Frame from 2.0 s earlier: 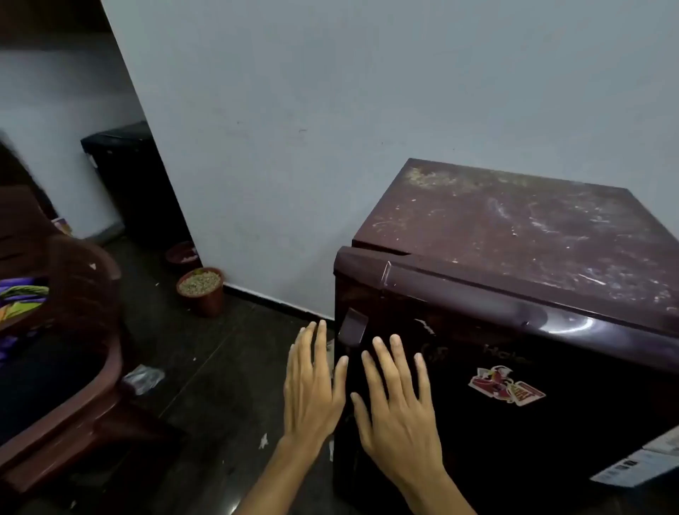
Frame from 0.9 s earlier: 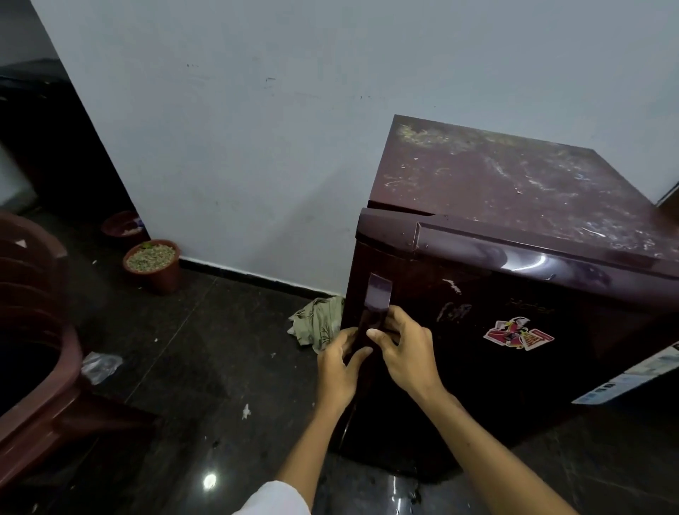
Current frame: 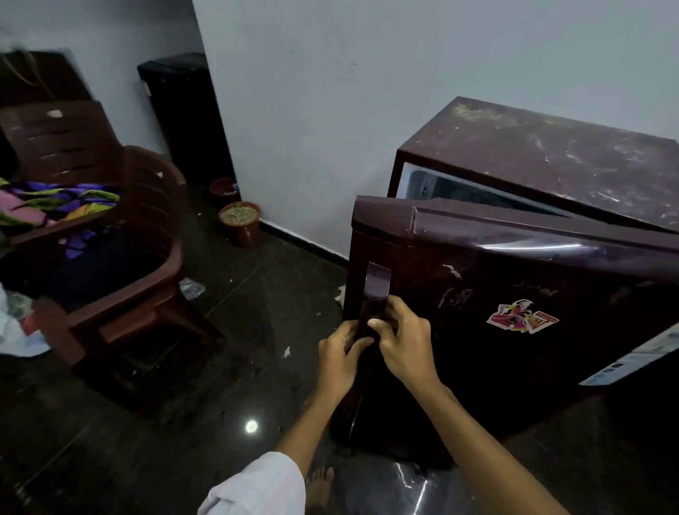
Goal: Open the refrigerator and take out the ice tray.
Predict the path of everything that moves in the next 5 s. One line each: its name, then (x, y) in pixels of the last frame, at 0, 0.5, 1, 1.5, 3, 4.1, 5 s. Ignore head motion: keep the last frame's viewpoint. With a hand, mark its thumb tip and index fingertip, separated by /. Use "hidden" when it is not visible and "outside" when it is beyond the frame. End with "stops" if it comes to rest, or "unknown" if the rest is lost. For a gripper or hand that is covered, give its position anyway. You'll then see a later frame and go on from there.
maroon refrigerator door: (499, 329) (509, 359) (513, 391) (580, 435) outside outside outside
left hand: (367, 337)/(366, 324) (384, 428)/(378, 421) outside outside outside (446, 375)/(439, 334) (466, 223)/(461, 206)
right hand: (375, 320)/(372, 299) (398, 416)/(390, 388) outside outside outside (466, 421)/(509, 390) (504, 238)/(523, 237)

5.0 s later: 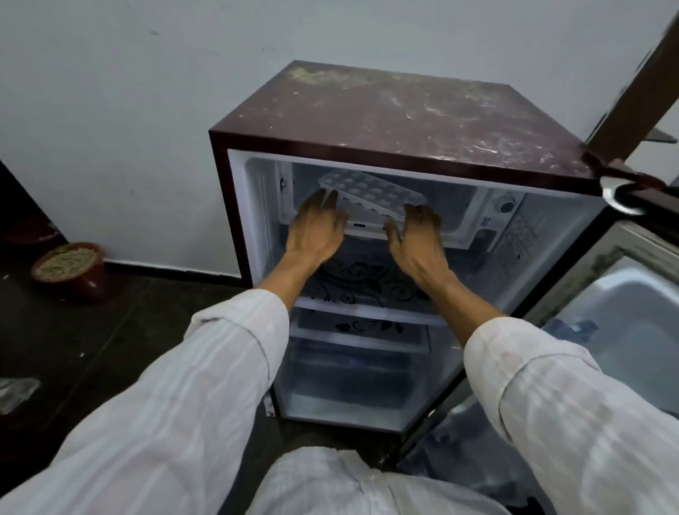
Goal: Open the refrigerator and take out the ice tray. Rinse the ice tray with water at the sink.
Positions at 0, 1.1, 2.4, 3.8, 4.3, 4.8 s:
white ice tray: (372, 194) (376, 209) (367, 297) outside hidden hidden
left hand: (343, 213)/(333, 192) (336, 184)/(337, 190) (290, 301)/(291, 295) unknown
right hand: (391, 221)/(409, 213) (419, 215)/(418, 217) (430, 289)/(424, 284) outside outside unknown

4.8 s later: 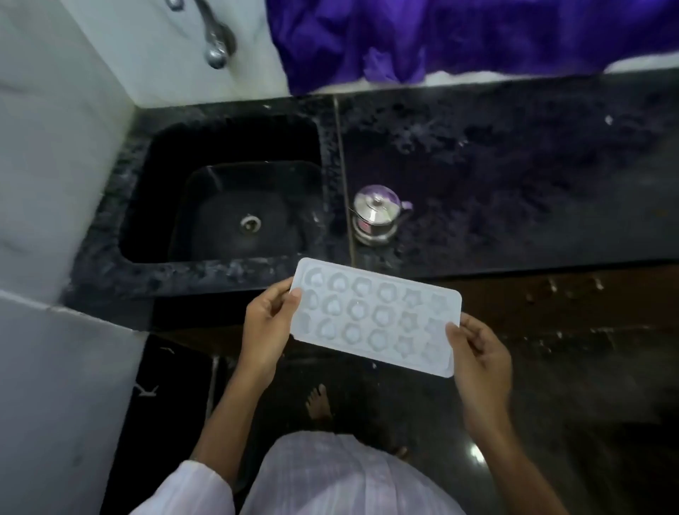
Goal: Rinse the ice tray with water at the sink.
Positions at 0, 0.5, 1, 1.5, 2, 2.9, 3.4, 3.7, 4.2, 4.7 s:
white ice tray: (375, 316) (234, 233) (213, 174) (198, 132) (202, 124) (182, 113) (172, 111) (174, 107) (181, 114) (179, 107)
left hand: (299, 289)/(304, 278) (157, 230)/(164, 229) (139, 187)/(141, 188) (120, 140)/(126, 140) (133, 128)/(137, 126) (113, 121)/(116, 120) (108, 121)/(111, 120) (114, 117)/(118, 117) (113, 121)/(117, 118) (114, 115)/(118, 114)
right hand: (451, 327)/(452, 317) (300, 215)/(300, 205) (236, 68)/(240, 82) (204, 36)/(217, 53) (201, 47)/(210, 51) (203, 47)/(208, 50) (216, 41)/(217, 49) (213, 79)/(206, 76) (216, 93)/(214, 89) (216, 80)/(211, 77)

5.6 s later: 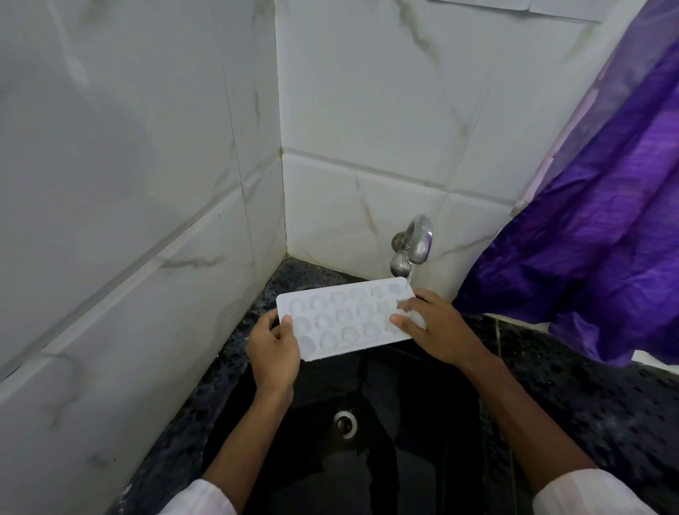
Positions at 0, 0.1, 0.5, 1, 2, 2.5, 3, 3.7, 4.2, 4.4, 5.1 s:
white ice tray: (349, 317) (351, 318) (348, 321) (343, 311) (344, 312) (344, 338) (358, 373) (371, 339) (389, 308) (380, 335) (368, 354)
left hand: (285, 315)/(288, 311) (286, 316)/(289, 313) (284, 317)/(284, 312) (279, 319)/(279, 315) (286, 319)/(285, 311) (280, 339)/(282, 334) (295, 363)/(294, 351) (299, 339)/(302, 329) (299, 313)/(300, 300) (302, 343)/(306, 332) (312, 344)/(315, 331)
right hand: (395, 315)/(399, 306) (396, 313)/(401, 303) (393, 318)/(397, 307) (392, 328)/(399, 302) (396, 321)/(397, 302) (406, 329)/(414, 320) (418, 385)/(421, 384) (434, 350)/(440, 348) (465, 316)/(470, 310) (451, 349)/(454, 348) (430, 365)/(435, 348)

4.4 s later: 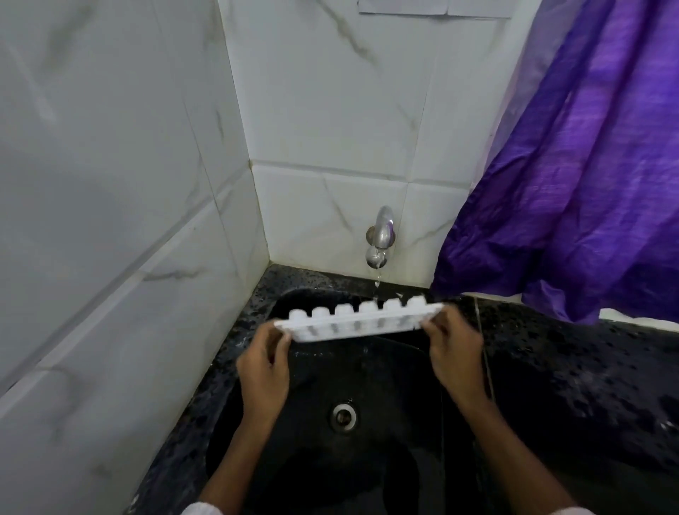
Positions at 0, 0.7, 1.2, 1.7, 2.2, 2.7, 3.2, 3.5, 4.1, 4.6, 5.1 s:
white ice tray: (358, 320) (353, 342) (350, 324) (342, 319) (344, 322) (342, 319) (342, 315) (338, 308) stops
left hand: (286, 337)/(289, 326) (298, 340)/(300, 327) (301, 321)/(308, 314) (292, 320)/(301, 314) (294, 318)/(302, 310) (293, 320)/(302, 312) (292, 319)/(299, 311) (290, 317)/(298, 311) (290, 313)/(297, 305) (290, 315)/(295, 306) (292, 319)/(299, 312)
right hand: (425, 325)/(426, 323) (411, 344)/(414, 329) (377, 319)/(377, 305) (361, 306)/(367, 297) (368, 310)/(373, 302) (363, 304)/(371, 296) (361, 302)/(367, 290) (365, 308)/(381, 291) (365, 302)/(368, 293) stops

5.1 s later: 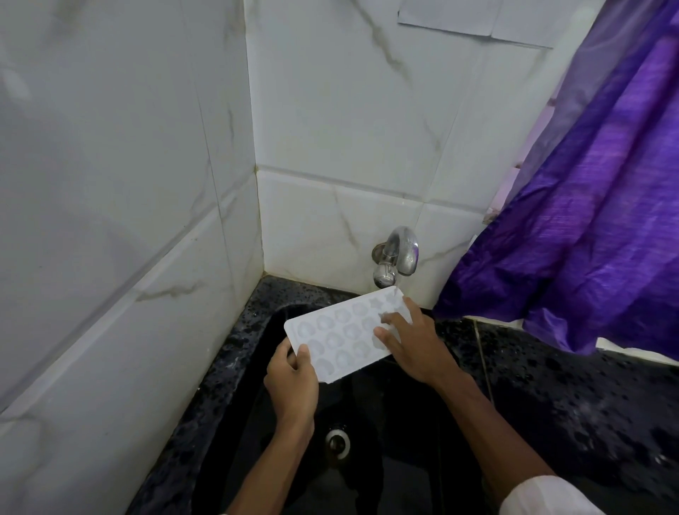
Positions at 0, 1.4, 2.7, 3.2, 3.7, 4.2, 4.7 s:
white ice tray: (350, 333) (343, 312) (351, 369) (356, 375) (364, 360) (371, 346) (385, 327)
left hand: (301, 345)/(308, 337) (294, 333)/(294, 324) (292, 375)/(296, 362) (292, 371)/(294, 354) (294, 358)/(292, 340) (293, 348)/(297, 336) (300, 328)/(304, 320)
right hand: (379, 329)/(381, 319) (382, 312)/(379, 308) (418, 352)/(419, 344) (423, 377)/(421, 376) (432, 369)/(434, 364) (441, 355)/(443, 350) (459, 335)/(468, 339)

